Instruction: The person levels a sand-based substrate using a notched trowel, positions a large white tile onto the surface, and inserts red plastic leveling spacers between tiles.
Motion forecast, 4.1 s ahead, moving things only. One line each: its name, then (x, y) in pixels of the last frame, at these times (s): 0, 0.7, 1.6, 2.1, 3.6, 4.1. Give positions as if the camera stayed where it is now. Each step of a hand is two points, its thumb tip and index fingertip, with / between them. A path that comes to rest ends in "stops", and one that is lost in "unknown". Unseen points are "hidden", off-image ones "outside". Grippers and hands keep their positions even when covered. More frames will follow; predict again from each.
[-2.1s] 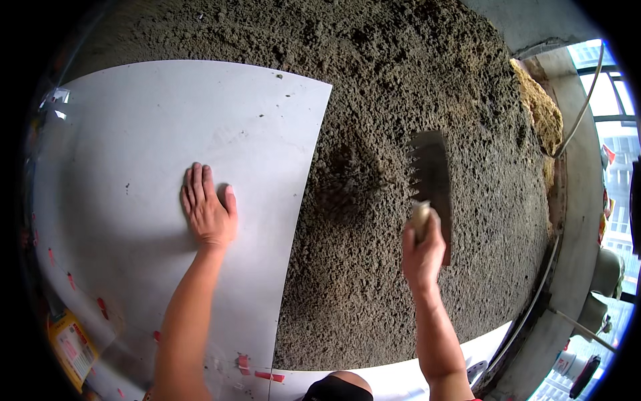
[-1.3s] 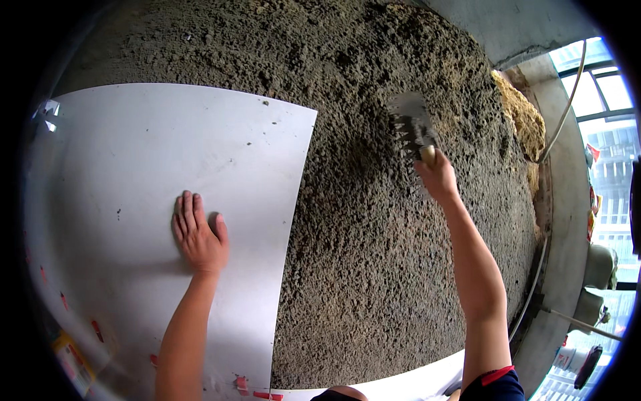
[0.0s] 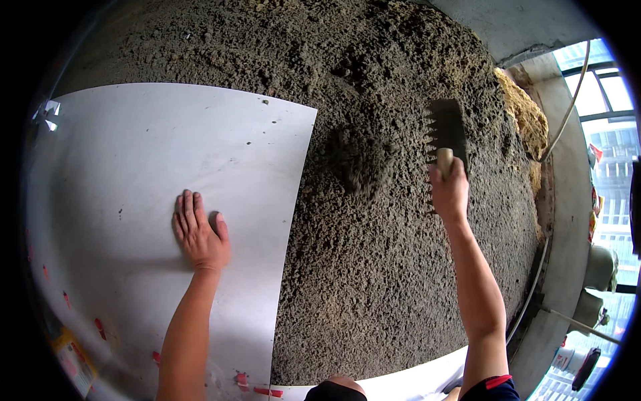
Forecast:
notched trowel with wooden handle: (448, 150) (459, 184) (384, 119) (406, 152) (364, 210) (359, 149)
left hand: (216, 216)/(196, 195) (214, 213)/(195, 194) (216, 216)/(197, 194) (202, 210)/(187, 191) (208, 213)/(190, 193) (211, 213)/(194, 193)
right hand: (436, 167)/(444, 165) (448, 191)/(455, 193) (385, 97)/(384, 103) (403, 171)/(406, 169) (388, 207)/(391, 219) (383, 151)/(389, 144)

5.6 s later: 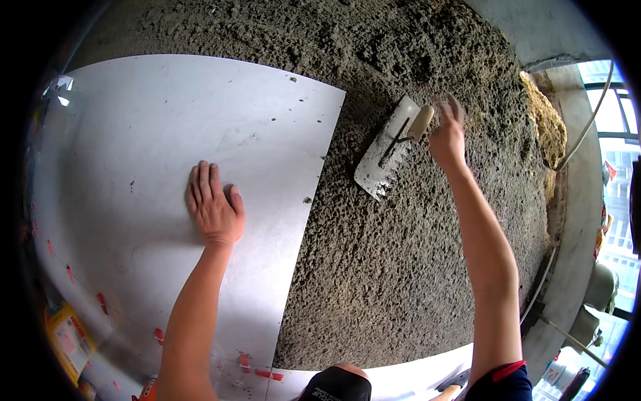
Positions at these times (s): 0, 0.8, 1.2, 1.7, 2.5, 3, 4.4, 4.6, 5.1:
notched trowel with wooden handle: (391, 146) (353, 154) (345, 166) (323, 246) (294, 330) (301, 329) (321, 364) (316, 366) (311, 362)
right hand: (437, 123)/(436, 103) (368, 99)/(366, 110) (355, 109)/(359, 120) (328, 195)/(338, 201) (290, 307)/(305, 305) (310, 307)/(322, 301) (324, 374)/(317, 361) (317, 375)/(312, 365) (309, 370)/(306, 361)

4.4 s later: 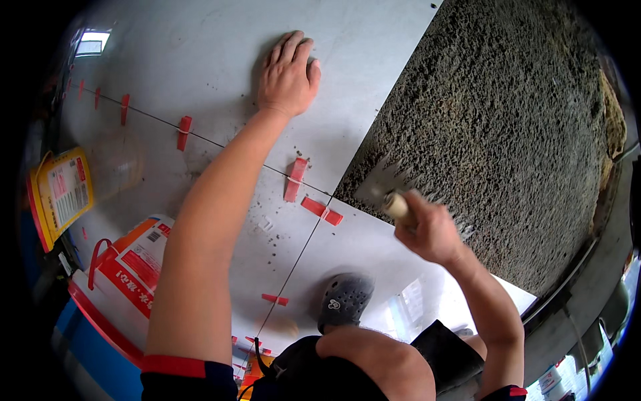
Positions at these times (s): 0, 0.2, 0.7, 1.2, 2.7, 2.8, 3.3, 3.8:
notched trowel with wooden handle: (406, 204) (392, 213) (385, 207) (441, 232) (522, 280) (521, 279) (529, 286) (538, 290)
left hand: (315, 62)/(308, 43) (316, 61)/(309, 42) (315, 60)/(309, 42) (309, 58)/(304, 37) (469, 279)/(459, 268) (450, 288)/(442, 279) (443, 300)/(441, 288) (366, 322)/(342, 318)
right hand: (405, 222)/(401, 197) (388, 231)/(388, 210) (377, 222)/(380, 202) (432, 244)/(430, 225) (513, 287)/(515, 280) (512, 288)/(514, 281) (523, 294)/(524, 284) (534, 295)/(535, 290)

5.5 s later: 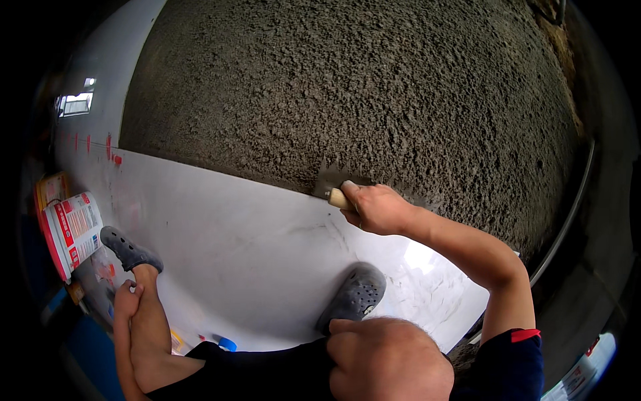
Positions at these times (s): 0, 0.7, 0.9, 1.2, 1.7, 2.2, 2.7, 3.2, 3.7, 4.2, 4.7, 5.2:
notched trowel with wooden handle: (371, 194) (443, 215) (447, 213) (368, 183) (397, 143) (408, 174) (425, 99) (381, 151) (357, 139) (469, 146) (472, 191) (557, 202)
left hand: (139, 287)/(133, 287) (142, 286)/(135, 286) (141, 286)/(136, 287) (139, 286)/(133, 286) (138, 283)/(132, 284) (138, 283)/(131, 284) (140, 284)/(134, 285) (138, 283)/(132, 284) (138, 281)/(131, 283) (144, 273)/(137, 277) (170, 298)/(167, 307) (144, 249)/(140, 250)
right hand: (343, 211)/(351, 198) (436, 234)/(433, 214) (445, 233)/(441, 211) (359, 205)/(361, 188) (388, 167)/(394, 157) (388, 192)/(387, 177) (425, 118)/(428, 114) (439, 161)/(425, 158) (368, 180)/(372, 176) (449, 184)/(454, 176) (455, 225)/(456, 213) (536, 213)/(537, 213)

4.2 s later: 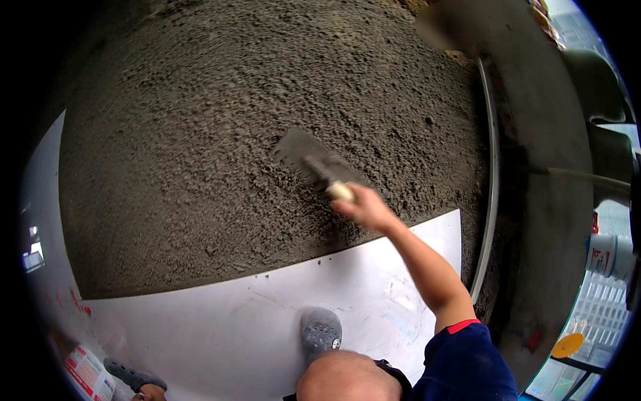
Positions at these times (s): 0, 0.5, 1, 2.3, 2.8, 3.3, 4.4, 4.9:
notched trowel with wooden handle: (320, 168) (346, 206) (468, 145) (432, 283) (435, 306) (443, 303) hidden hidden
left hand: (152, 391)/(150, 397) (167, 399)/outside (141, 372)/(139, 374) (322, 242)/(321, 237) (229, 296)/(197, 297) (288, 287)/(260, 255) (145, 326)/(136, 311) (195, 387)/(186, 376)
right hand: (336, 205)/(341, 193) (366, 235)/(362, 224) (454, 166)/(457, 166) (427, 297)/(425, 302) (437, 308)/(449, 300) (298, 304)/(292, 278) (442, 250)/(443, 240) (308, 273)/(295, 260)

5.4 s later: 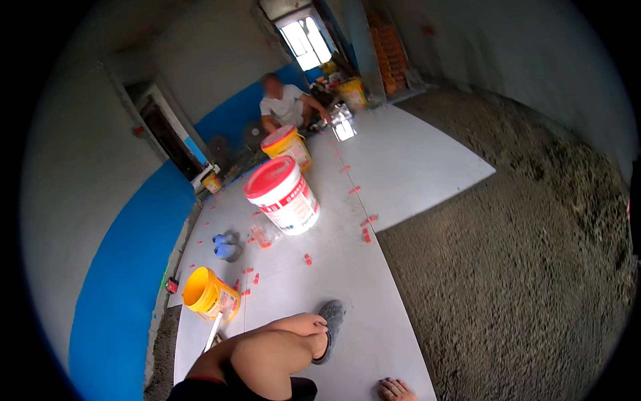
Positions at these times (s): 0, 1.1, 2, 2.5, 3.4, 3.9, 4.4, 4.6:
left hand: (317, 349)/(320, 348) (419, 270)/(417, 250) (408, 225)/(401, 207) (467, 200)/(463, 184) (410, 186)/(405, 177) stops
right hand: (385, 398)/(382, 387) (380, 323)/(387, 311) (370, 307)/(378, 295) (364, 309)/(374, 296) (403, 216)/(415, 207) (451, 175)/(464, 167) (483, 173)/(500, 171) (487, 176)/(504, 176)

